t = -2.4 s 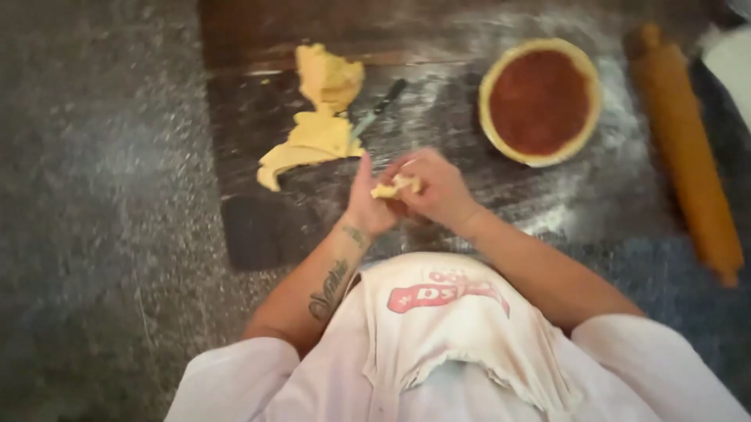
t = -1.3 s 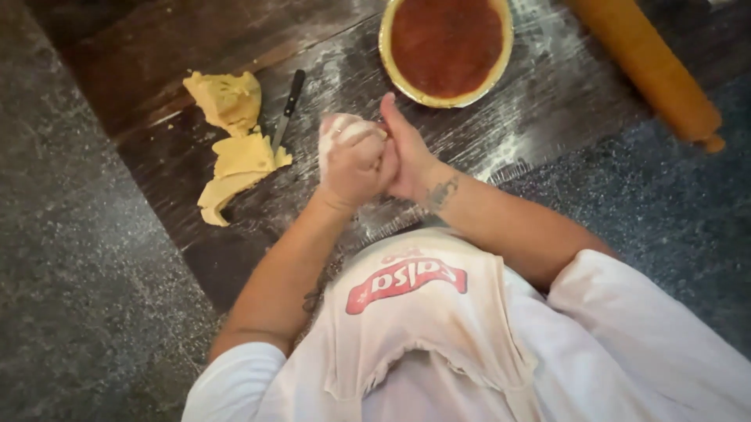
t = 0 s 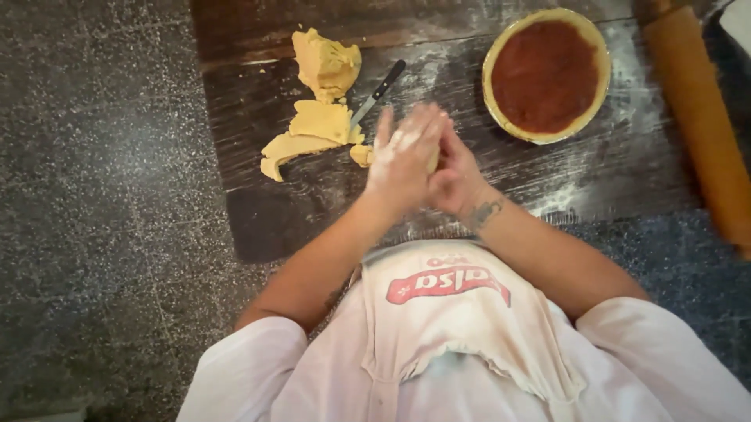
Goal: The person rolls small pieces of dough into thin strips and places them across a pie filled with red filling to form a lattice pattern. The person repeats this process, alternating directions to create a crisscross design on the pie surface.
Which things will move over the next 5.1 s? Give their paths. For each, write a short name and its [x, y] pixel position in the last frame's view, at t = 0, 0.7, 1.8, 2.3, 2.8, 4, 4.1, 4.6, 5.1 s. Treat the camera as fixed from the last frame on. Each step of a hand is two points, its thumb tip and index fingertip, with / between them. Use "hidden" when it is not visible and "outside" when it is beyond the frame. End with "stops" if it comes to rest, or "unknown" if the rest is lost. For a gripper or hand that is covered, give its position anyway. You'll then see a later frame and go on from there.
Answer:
long yellow dough strip: [434, 158] hidden hidden [513, 144] [470, 151] hidden hidden [536, 207] [532, 211]
left hand: [463, 176]/[447, 112] [357, 124]/[400, 114] [371, 43]/outside [519, 235]/[529, 159] [508, 188]/[478, 109] [540, 208]/[538, 124] [561, 197]/[523, 167] [547, 187]/[508, 106] [522, 183]/[525, 204]
right hand: [437, 114]/[405, 116] [365, 169]/[362, 109] [418, 241]/[418, 81] [508, 77]/[484, 103] [493, 81]/[434, 92] [629, 79]/[536, 48] [616, 90]/[503, 68] [524, 195]/[535, 149] [596, 239]/[591, 177]

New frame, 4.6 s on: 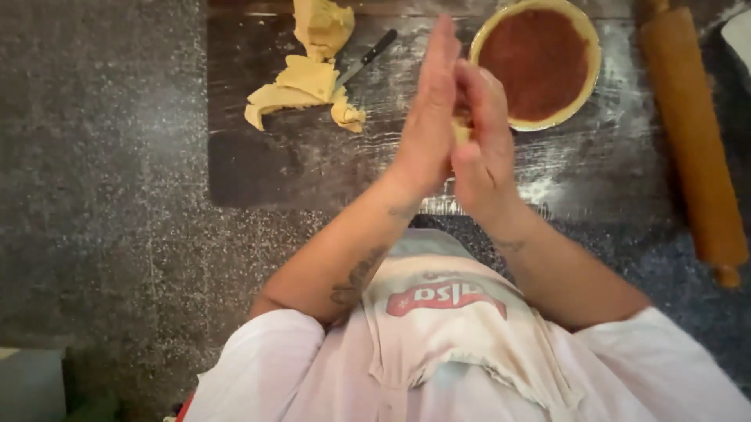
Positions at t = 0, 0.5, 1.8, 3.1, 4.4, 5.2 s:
long yellow dough strip: [461, 131] [484, 171] hidden hidden [444, 154] [469, 166]
left hand: [450, 83]/[449, 31] [477, 139]/[478, 162] [462, 99]/[438, 71] [462, 180]/[459, 136] [434, 161]/[441, 148] [486, 222]/[473, 173]
right hand: [456, 124]/[463, 67] [526, 185]/[525, 116] [606, 149]/[601, 143] [431, 178]/[454, 135] [453, 161]/[453, 149] [473, 209]/[485, 156]

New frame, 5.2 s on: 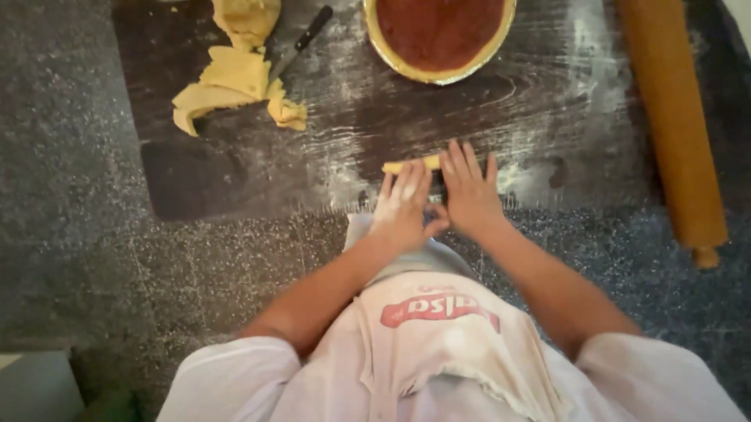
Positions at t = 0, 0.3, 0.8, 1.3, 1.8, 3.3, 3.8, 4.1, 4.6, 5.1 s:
long yellow dough strip: [425, 163] [433, 154] [430, 150] [428, 145] [427, 131] [429, 153] [434, 149] [433, 143] [447, 131] [422, 158]
left hand: [446, 224]/[429, 172] [448, 191]/[421, 142] [440, 176]/[418, 124] [434, 170]/[418, 118] [428, 143]/[393, 98] [460, 211]/[439, 152] [452, 196]/[436, 149] [473, 200]/[454, 147] [467, 168]/[438, 119] [372, 178]/[378, 157]
right hand: [434, 208]/[441, 152] [425, 189]/[445, 130] [412, 172]/[419, 125] [426, 164]/[441, 108] [429, 151]/[457, 104] [431, 203]/[442, 149] [442, 185]/[445, 135] [454, 186]/[462, 135] [456, 173]/[486, 113] [461, 190]/[472, 141]

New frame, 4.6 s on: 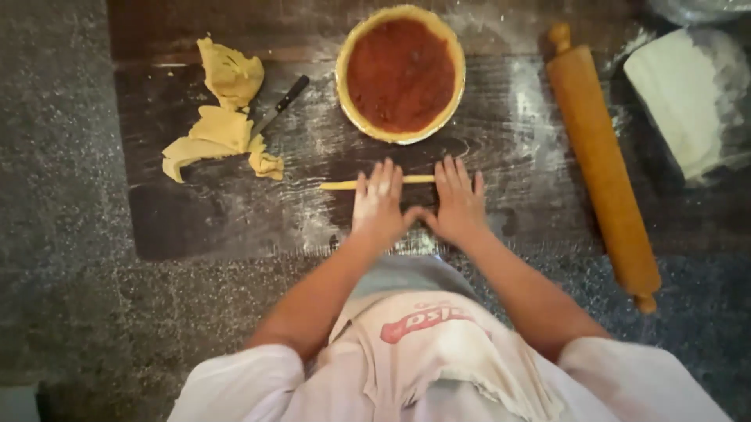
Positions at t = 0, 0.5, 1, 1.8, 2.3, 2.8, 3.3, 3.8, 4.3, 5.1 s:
long yellow dough strip: [405, 179] [387, 199] [385, 173] [373, 208] [370, 196] [372, 204] [369, 190] [376, 176] [369, 183] [373, 208]
left hand: [422, 212]/[397, 168] [343, 216]/[348, 198] [399, 196]/[379, 153] [403, 255]/[386, 204] [410, 232]/[394, 188] [411, 251]/[391, 199] [404, 219]/[385, 175] [388, 197]/[365, 157] [368, 201]/[339, 164] [413, 245]/[392, 199]
right hand: [414, 216]/[439, 164] [419, 230]/[429, 187] [398, 198]/[413, 155] [417, 237]/[424, 196] [394, 231]/[402, 183] [392, 243]/[393, 201] [385, 220]/[392, 172] [417, 192]/[438, 144] [426, 187]/[451, 142] [416, 234]/[423, 190]

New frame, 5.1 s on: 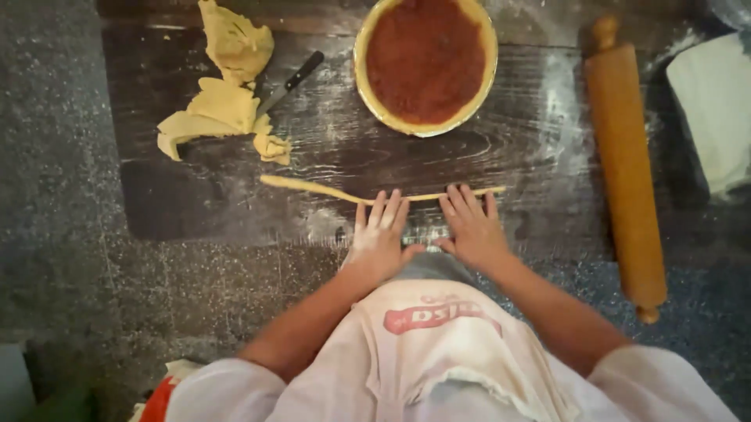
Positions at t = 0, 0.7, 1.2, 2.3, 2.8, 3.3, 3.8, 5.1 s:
long yellow dough strip: [385, 199] [392, 183] [379, 185] [386, 176] [378, 197] [250, 175] hidden [347, 161]
left hand: [425, 243]/[407, 194] [410, 205]/[378, 158] [446, 207]/[423, 160] [443, 201]/[421, 150] [447, 212]/[453, 180] [369, 81]/[370, 84] [357, 53]/[366, 56] [424, 159]/[428, 123]
right hand: [429, 232]/[440, 186] [468, 208]/[492, 154] [430, 210]/[448, 158] [475, 185]/[504, 137] [495, 185]/[494, 179] [481, 50]/[484, 49] [480, 45]/[475, 49] [424, 155]/[420, 153]

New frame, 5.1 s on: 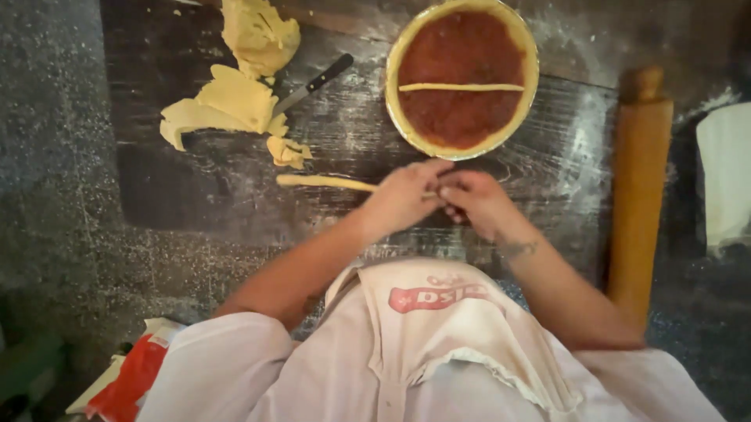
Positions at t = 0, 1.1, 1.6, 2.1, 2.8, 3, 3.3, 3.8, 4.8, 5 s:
long yellow dough strip: [366, 188] [443, 213] [439, 222] [435, 222] [441, 203] [441, 201] [431, 231] [440, 223] [430, 229] [422, 227]
left hand: [446, 202]/[455, 165] [452, 260]/[436, 209] [439, 264]/[426, 216] [430, 265]/[425, 220] [453, 247]/[438, 199] [449, 243]/[430, 198] [443, 277]/[428, 230] [456, 260]/[440, 215] [432, 268]/[420, 227] [466, 252]/[474, 221]
right hand: [443, 191]/[439, 186] [430, 250]/[447, 206] [428, 255]/[454, 207] [417, 258]/[427, 212] [445, 238]/[456, 198] [444, 245]/[461, 206] [446, 279]/[468, 239] [460, 266]/[488, 226] [518, 246]/[535, 226] [525, 231]/[529, 224]

